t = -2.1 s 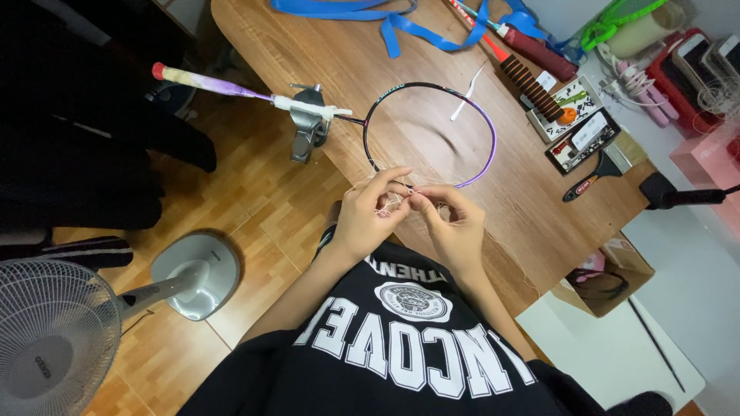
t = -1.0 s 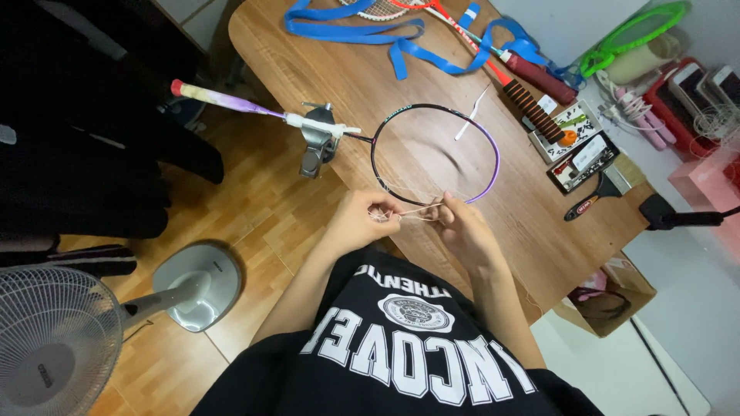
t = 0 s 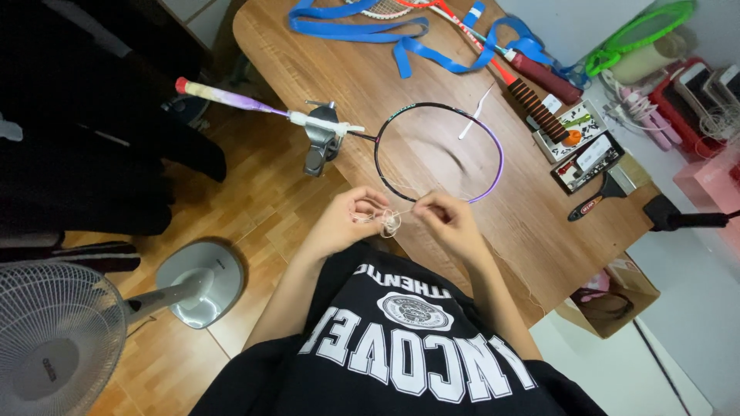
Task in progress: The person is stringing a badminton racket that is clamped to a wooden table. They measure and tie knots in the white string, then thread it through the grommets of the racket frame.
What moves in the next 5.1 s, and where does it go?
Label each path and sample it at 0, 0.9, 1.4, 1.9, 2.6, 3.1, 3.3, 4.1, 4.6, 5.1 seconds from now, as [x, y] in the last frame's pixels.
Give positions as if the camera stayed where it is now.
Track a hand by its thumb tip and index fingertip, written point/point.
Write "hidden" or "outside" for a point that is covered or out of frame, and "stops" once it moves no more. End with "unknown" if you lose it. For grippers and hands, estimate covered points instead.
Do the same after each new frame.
white racket string: [391, 220] [394, 205] [411, 188] [344, 192] [424, 207] [402, 215] [398, 226] [378, 217] [394, 218] [394, 218]
left hand: [386, 224]/[387, 205] [314, 206]/[311, 189] [360, 209]/[373, 210] [294, 194]/[300, 202] [421, 218]/[428, 197] [424, 236]/[411, 187] [413, 222]/[418, 208] [397, 228]/[389, 204] [394, 214]/[397, 212] [379, 204]/[383, 209]
right hand: [417, 213]/[414, 213] [427, 201]/[424, 199] [484, 170]/[479, 170] [461, 168]/[452, 172] [453, 186]/[442, 192] [409, 212]/[413, 207] [414, 210]/[419, 207] [410, 217]/[407, 216] [411, 220]/[408, 220] [457, 204]/[445, 209]

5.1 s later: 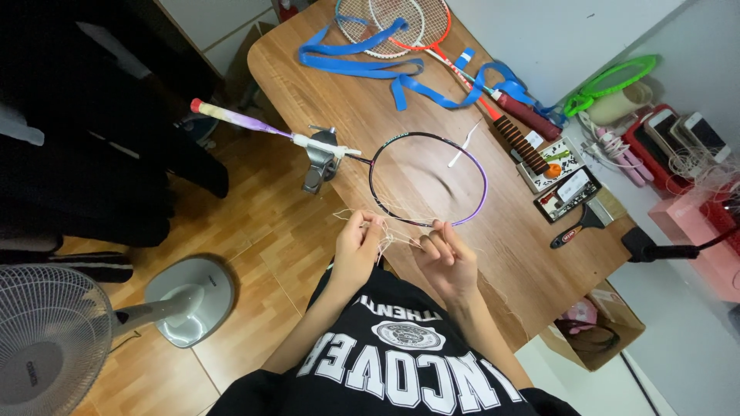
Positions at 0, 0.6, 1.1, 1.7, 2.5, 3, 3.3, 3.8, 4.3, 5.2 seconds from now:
white racket string: [391, 235] [392, 243] [396, 257] [398, 246] [417, 248] [404, 242] [403, 239] [406, 246] [403, 249] [403, 251]
left hand: [378, 220]/[381, 226] [384, 237]/[401, 242] [381, 251]/[398, 243] [393, 250]/[403, 234] [409, 256]/[405, 250] [399, 242]/[405, 243] [396, 235]/[398, 237] [408, 253]/[409, 241] [398, 245]/[402, 250] [400, 253]/[401, 249]
right hand: [452, 223]/[440, 228] [466, 208]/[454, 210] [418, 233]/[422, 218] [403, 261]/[400, 248] [483, 222]/[462, 249] [412, 255]/[420, 221] [422, 249]/[421, 239] [417, 255]/[414, 233] [414, 259]/[419, 251] [415, 253]/[416, 249]

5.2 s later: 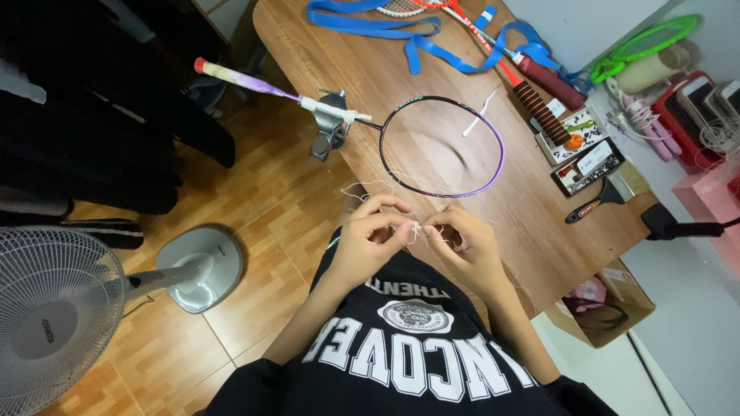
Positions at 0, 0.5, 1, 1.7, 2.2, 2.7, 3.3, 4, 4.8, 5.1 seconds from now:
white racket string: [414, 228] [414, 231] [421, 230] [434, 230] [432, 224] [429, 221] [421, 220] [420, 221] [422, 215] [426, 215]
left hand: [411, 229]/[412, 225] [398, 225]/[416, 229] [422, 240]/[421, 231] [429, 242]/[437, 226] [425, 226]/[432, 221] [423, 225]/[430, 221] [415, 221]/[419, 219] [423, 226]/[429, 221] [421, 216]/[429, 216] [415, 211]/[429, 214]
right hand: [427, 230]/[428, 226] [433, 231]/[435, 225] [436, 229]/[440, 225] [447, 231]/[445, 232] [455, 232]/[453, 226] [440, 231]/[437, 226] [445, 223]/[444, 221] [445, 221]/[441, 221] [438, 222]/[430, 223] [441, 218]/[430, 223]

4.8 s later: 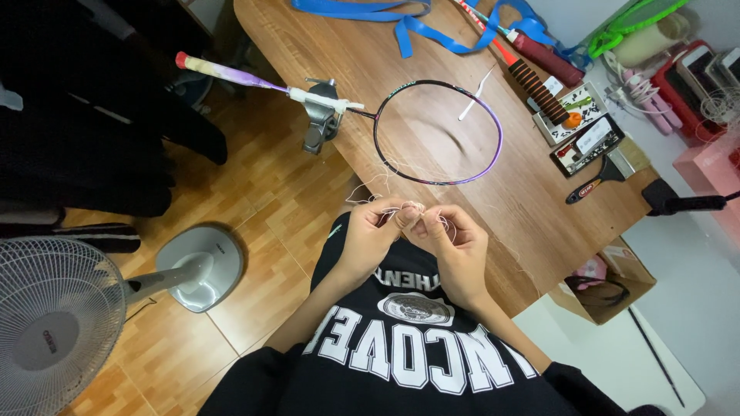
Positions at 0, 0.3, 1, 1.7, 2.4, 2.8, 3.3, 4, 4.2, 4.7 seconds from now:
white racket string: [414, 209] [418, 208] [427, 206] [411, 221] [407, 227] [412, 228] [429, 217] [407, 217] [410, 216] [405, 210]
left hand: [413, 211]/[421, 210] [406, 206]/[421, 208] [419, 206]/[429, 200] [421, 222]/[419, 216] [409, 225]/[405, 221] [415, 232]/[410, 227] [429, 224]/[424, 217] [402, 215]/[399, 216] [394, 218]/[396, 217] [386, 212]/[385, 211]
right hand: [430, 216]/[423, 217] [434, 212]/[423, 216] [431, 217]/[430, 215] [433, 222]/[433, 217] [417, 227]/[425, 220] [424, 230]/[420, 218] [449, 206]/[439, 202] [429, 205]/[427, 213] [457, 188]/[444, 205] [483, 183]/[479, 190]

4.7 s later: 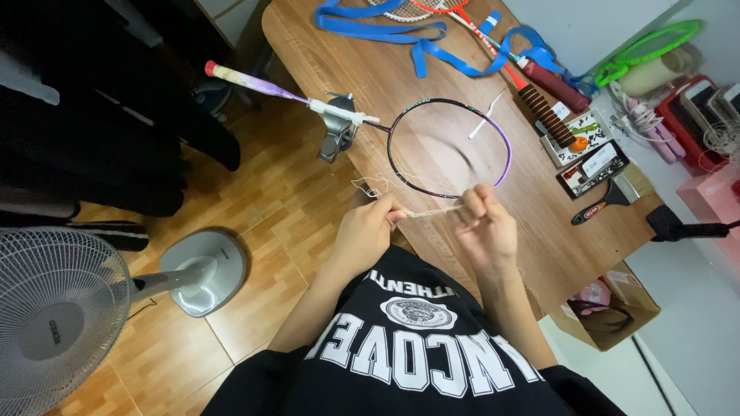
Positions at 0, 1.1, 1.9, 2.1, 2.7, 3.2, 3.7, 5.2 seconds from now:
white racket string: [413, 213] [417, 204] [423, 208] [422, 207] [424, 202] [432, 202] [432, 215] [446, 221]
left hand: [395, 213]/[394, 212] [414, 209]/[419, 211] [423, 219]/[421, 221] [418, 216]/[420, 218] [420, 209]/[423, 211] [428, 207]/[428, 203] [420, 218]/[425, 224] [343, 238]/[346, 250]
right hand: [490, 190]/[485, 196] [426, 214]/[426, 206] [444, 209]/[437, 205] [440, 208]/[435, 204] [430, 213]/[429, 206] [435, 210]/[440, 205] [438, 212]/[445, 210] [544, 214]/[545, 215]

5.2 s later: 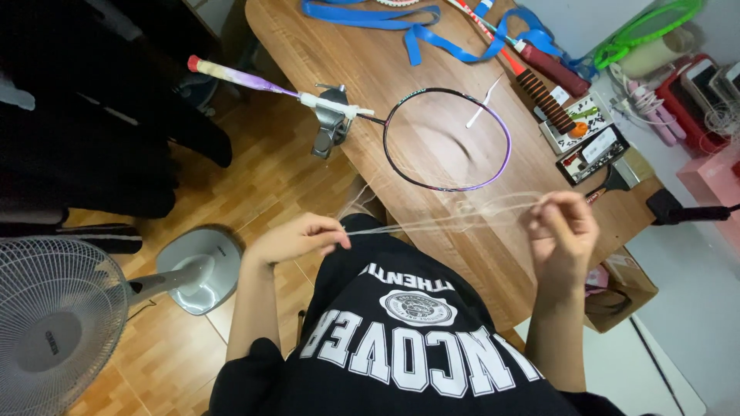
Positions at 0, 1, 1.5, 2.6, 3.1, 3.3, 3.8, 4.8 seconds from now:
white racket string: [445, 218] [409, 212] [359, 177] [439, 177] [382, 182] [384, 169] [373, 168] [372, 185]
left hand: [341, 239]/[344, 250] [252, 182]/[259, 180] [324, 171]/[318, 163] [361, 170]/[365, 163] [358, 181]/[357, 174] [350, 188]/[358, 189] [241, 224]/[242, 218] [338, 179]/[341, 167]
right hand: [544, 210]/[546, 211] [590, 227]/[574, 229] [525, 203]/[517, 206] [649, 278]/[635, 259] [483, 188]/[488, 180] [523, 192]/[518, 202] [511, 195]/[508, 203] [378, 183]/[369, 187]

